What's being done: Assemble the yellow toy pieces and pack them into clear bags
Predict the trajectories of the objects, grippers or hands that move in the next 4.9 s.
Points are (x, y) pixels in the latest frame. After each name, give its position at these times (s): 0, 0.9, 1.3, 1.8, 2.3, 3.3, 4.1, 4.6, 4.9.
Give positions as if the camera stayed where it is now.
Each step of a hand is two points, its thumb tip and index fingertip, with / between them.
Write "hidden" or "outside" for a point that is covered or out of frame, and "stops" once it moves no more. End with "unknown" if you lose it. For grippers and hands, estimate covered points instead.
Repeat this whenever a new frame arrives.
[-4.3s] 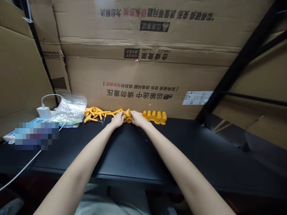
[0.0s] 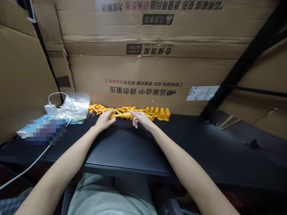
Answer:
yellow T-handle with metal spiral: (114, 116) (114, 116) (114, 115) (114, 114) (133, 101) (129, 107) stops
yellow bell-shaped toy piece: (127, 115) (127, 114) (127, 114) (128, 113) (140, 107) (135, 111) stops
yellow T-handle with metal spiral: hidden hidden hidden hidden hidden hidden (99, 109) (99, 109) (104, 100)
yellow bell-shaped toy piece: hidden hidden hidden hidden hidden (161, 116) (161, 115) (161, 114) (159, 106)
left hand: (114, 118)/(115, 114) (117, 117)/(115, 115) (117, 117)/(115, 115) (119, 118)/(116, 109) (116, 119)/(117, 113) (126, 111)/(124, 112) (102, 112)/(105, 111) (101, 112)/(104, 111) (104, 103)/(104, 99)
right hand: (129, 110)/(132, 121) (129, 115)/(127, 110) (129, 113)/(127, 112) (131, 110)/(129, 112) (140, 112)/(141, 108) (134, 116)/(134, 109) (157, 116)/(155, 115) (156, 115)/(156, 111) (153, 108)/(152, 105)

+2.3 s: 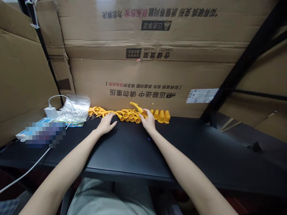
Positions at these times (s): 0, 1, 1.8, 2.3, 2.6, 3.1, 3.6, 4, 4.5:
yellow T-handle with metal spiral: (133, 104) (129, 110) (130, 109) (130, 109) (130, 109) hidden hidden hidden hidden
yellow bell-shaped toy piece: (140, 110) (136, 114) (137, 113) (137, 113) (137, 113) hidden hidden hidden hidden
yellow T-handle with metal spiral: hidden hidden (99, 112) (99, 111) (105, 102) (112, 116) (113, 117) (113, 117) (115, 117)
yellow bell-shaped toy piece: hidden (161, 119) (161, 118) (162, 116) (159, 109) (135, 112) (132, 116) (131, 116) (129, 117)
left hand: (116, 122)/(117, 115) (126, 114)/(124, 115) (102, 115)/(105, 114) (101, 114)/(104, 113) (104, 105)/(104, 102) (112, 118)/(112, 115) (111, 119)/(112, 116) (113, 119)/(114, 116) (115, 119)/(116, 116)
right hand: (140, 114)/(141, 110) (134, 119)/(134, 111) (157, 119)/(156, 117) (157, 118)/(157, 114) (153, 111)/(152, 108) (135, 117)/(134, 109) (136, 120)/(131, 115) (135, 119)/(130, 115) (131, 113)/(130, 116)

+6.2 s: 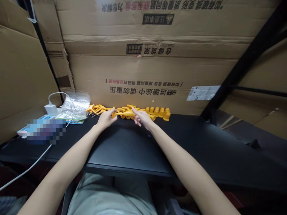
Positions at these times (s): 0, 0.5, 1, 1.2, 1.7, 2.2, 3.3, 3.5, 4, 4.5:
yellow T-handle with metal spiral: (115, 114) (114, 113) (114, 113) (114, 113) (115, 113) (135, 100) (137, 107) stops
yellow bell-shaped toy piece: (129, 113) (127, 112) (128, 111) (128, 112) (129, 112) (145, 105) (145, 112) stops
yellow bell-shaped toy piece: (166, 116) (166, 116) (166, 116) (166, 116) (166, 116) (166, 116) (166, 116) (166, 113) (171, 113) (170, 112)
left hand: (116, 116)/(116, 112) (119, 116)/(116, 112) (118, 115)/(116, 112) (118, 115)/(116, 112) (119, 115)/(116, 112) (121, 118)/(119, 107) (119, 120)/(120, 118) (119, 120)/(120, 121) (115, 116)/(115, 117) (92, 116)/(94, 111)
right hand: (131, 108)/(133, 118) (131, 112)/(129, 109) (131, 113)/(129, 109) (130, 113)/(129, 110) (131, 112)/(131, 111) (142, 106)/(146, 103) (149, 109)/(150, 104) (163, 111)/(165, 106) (163, 116)/(165, 113) (162, 116)/(165, 111)

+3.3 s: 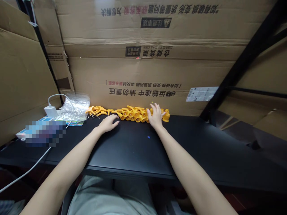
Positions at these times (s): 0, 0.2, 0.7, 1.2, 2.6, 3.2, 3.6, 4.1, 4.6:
yellow T-handle with metal spiral: hidden hidden (89, 112) (89, 111) (110, 115) (114, 116) stops
yellow bell-shaped toy piece: (166, 118) (165, 115) (170, 115) (170, 113) (130, 115) (127, 117) (128, 115) stops
left hand: (119, 121)/(120, 119) (118, 122)/(119, 122) (114, 118)/(115, 118) (91, 118)/(93, 112) (111, 117)/(111, 114) (113, 118)/(115, 114) stops
right hand: (148, 110)/(149, 105) (162, 112)/(164, 107) (163, 117)/(165, 114) (161, 117)/(164, 113) (133, 119)/(130, 113) (130, 111)/(132, 121) (131, 110)/(132, 122) (129, 113)/(129, 116) (130, 112)/(128, 114)

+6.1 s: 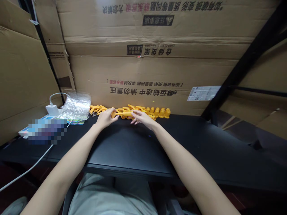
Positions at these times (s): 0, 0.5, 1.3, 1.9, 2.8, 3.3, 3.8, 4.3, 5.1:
yellow T-handle with metal spiral: (115, 114) (115, 114) (143, 100) (140, 106) stops
yellow bell-shaped toy piece: (128, 114) (128, 113) (150, 107) (147, 110) (146, 111) (146, 111) (146, 111) (146, 111) hidden
yellow T-handle with metal spiral: hidden hidden hidden hidden (102, 109) (102, 110) (105, 111) (107, 117) (116, 118)
yellow bell-shaped toy piece: (167, 114) (167, 114) (167, 114) (167, 114) (170, 112) (178, 111) stops
left hand: (118, 116)/(116, 112) (118, 116)/(116, 112) (119, 120)/(121, 112) (118, 120)/(121, 113) (116, 118)/(117, 118) (102, 115)/(104, 111) (108, 117)/(110, 117) (108, 107)/(108, 108) (121, 114)/(123, 111)
right hand: (130, 113)/(129, 113) (131, 113)/(129, 113) (147, 109)/(150, 105) (141, 113)/(144, 105) (164, 116)/(164, 113) (169, 115)/(173, 110) stops

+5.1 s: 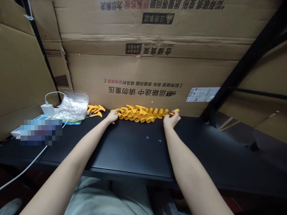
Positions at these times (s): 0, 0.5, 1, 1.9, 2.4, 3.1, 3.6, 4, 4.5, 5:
yellow T-handle with metal spiral: (113, 119) (109, 118) (107, 116) (107, 117) (111, 116) stops
yellow bell-shaped toy piece: (175, 112) (175, 110) (158, 100) (126, 116) stops
left hand: (119, 114)/(121, 111) (110, 120)/(112, 119) (107, 116)/(109, 112) (107, 119)/(108, 115) (111, 118)/(114, 111) (112, 117)/(113, 116) stops
right hand: (168, 116)/(171, 110) (171, 112)/(172, 110) (154, 103)/(160, 101) (129, 119)/(126, 113) (127, 117)/(127, 114) (128, 112)/(130, 120) (126, 113)/(129, 117) (128, 109)/(130, 120) (126, 117)/(125, 111) (126, 117)/(124, 111)

